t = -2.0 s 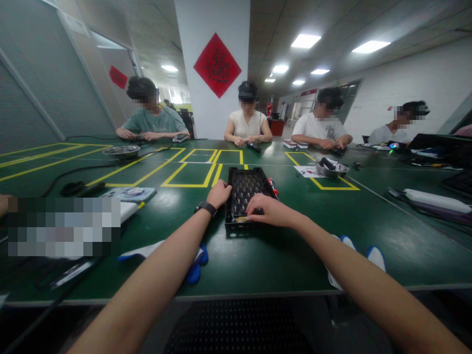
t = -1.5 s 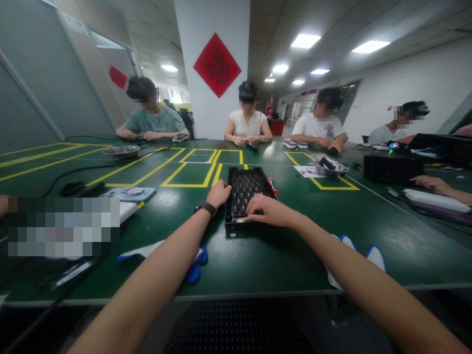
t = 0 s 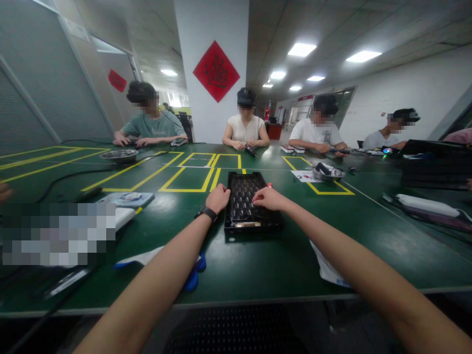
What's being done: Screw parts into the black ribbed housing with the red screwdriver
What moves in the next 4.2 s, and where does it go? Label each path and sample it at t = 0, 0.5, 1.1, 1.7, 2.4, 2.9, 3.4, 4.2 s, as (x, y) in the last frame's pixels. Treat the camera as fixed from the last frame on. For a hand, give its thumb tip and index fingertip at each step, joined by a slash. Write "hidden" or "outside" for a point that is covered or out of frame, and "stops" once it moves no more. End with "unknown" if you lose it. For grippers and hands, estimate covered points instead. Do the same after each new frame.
red and black screwdriver: (270, 186) (270, 186) (270, 186) (270, 186) (270, 186) (274, 190) (282, 176) (268, 184)
left hand: (228, 190)/(227, 193) (228, 190)/(227, 193) (228, 191)/(227, 193) (228, 191)/(227, 193) (228, 191)/(227, 193) (229, 191)/(227, 193) (232, 194)/(231, 190) (251, 210)/(251, 208)
right hand: (255, 202)/(254, 203) (245, 196)/(245, 196) (235, 212)/(237, 210) (237, 223)/(236, 222) (237, 223)/(235, 222) (264, 179)/(265, 184) (280, 170)/(274, 177) (264, 180)/(255, 182)

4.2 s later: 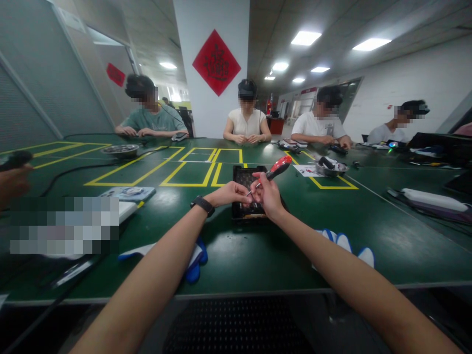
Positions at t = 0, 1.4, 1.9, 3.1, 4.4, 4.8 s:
red and black screwdriver: (269, 176) (267, 173) (266, 171) (262, 171) stops
right hand: (265, 173)/(255, 176) (261, 177)/(254, 176) (263, 176)/(254, 175) (261, 177)/(253, 175) stops

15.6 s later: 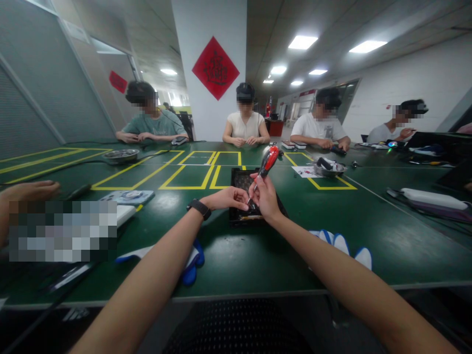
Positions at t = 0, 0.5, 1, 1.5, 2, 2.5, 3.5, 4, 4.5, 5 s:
red and black screwdriver: (263, 173) (264, 172) (279, 168) (276, 176) (274, 176) (275, 175) (277, 172) (274, 173) (265, 174) (260, 179)
left hand: (247, 209)/(248, 206) (248, 201)/(251, 203) (233, 190)/(232, 181) (233, 189)/(235, 182) (230, 188)/(232, 182) (241, 191)/(241, 188) (245, 192)/(246, 191) (245, 191)/(247, 191) stops
right hand: (260, 176)/(253, 177) (262, 175)/(256, 175) (274, 169)/(273, 169) (270, 174)/(271, 174) (267, 176)/(268, 175) (269, 173)/(268, 174) (272, 171)/(270, 173) (268, 171)/(267, 173) (260, 176)/(260, 172) (253, 184)/(250, 179)

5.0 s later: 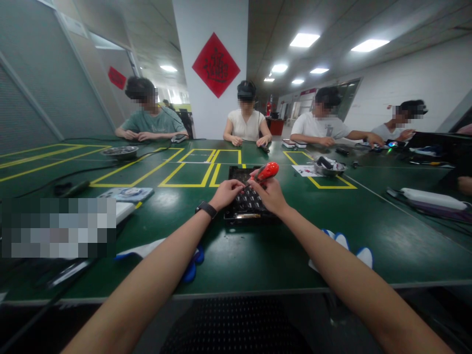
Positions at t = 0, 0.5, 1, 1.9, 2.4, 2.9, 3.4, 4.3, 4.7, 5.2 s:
red and black screwdriver: (260, 177) (276, 168) (273, 172) (274, 176) (275, 176) (276, 178) (281, 178) (277, 183) (275, 186) hidden
left hand: (244, 186)/(245, 189) (247, 184)/(247, 190) (255, 187)/(254, 203) (252, 183)/(253, 205) (252, 184)/(253, 205) (253, 185)/(253, 202) (258, 201)/(255, 201) (255, 198)/(255, 195) (255, 198)/(256, 196) (252, 191)/(250, 186)
right hand: (253, 182)/(250, 177) (268, 170)/(266, 171) (268, 171)/(267, 175) (271, 172)/(271, 178) (271, 172)/(271, 178) (273, 172)/(273, 178) (280, 170)/(277, 178) unknown

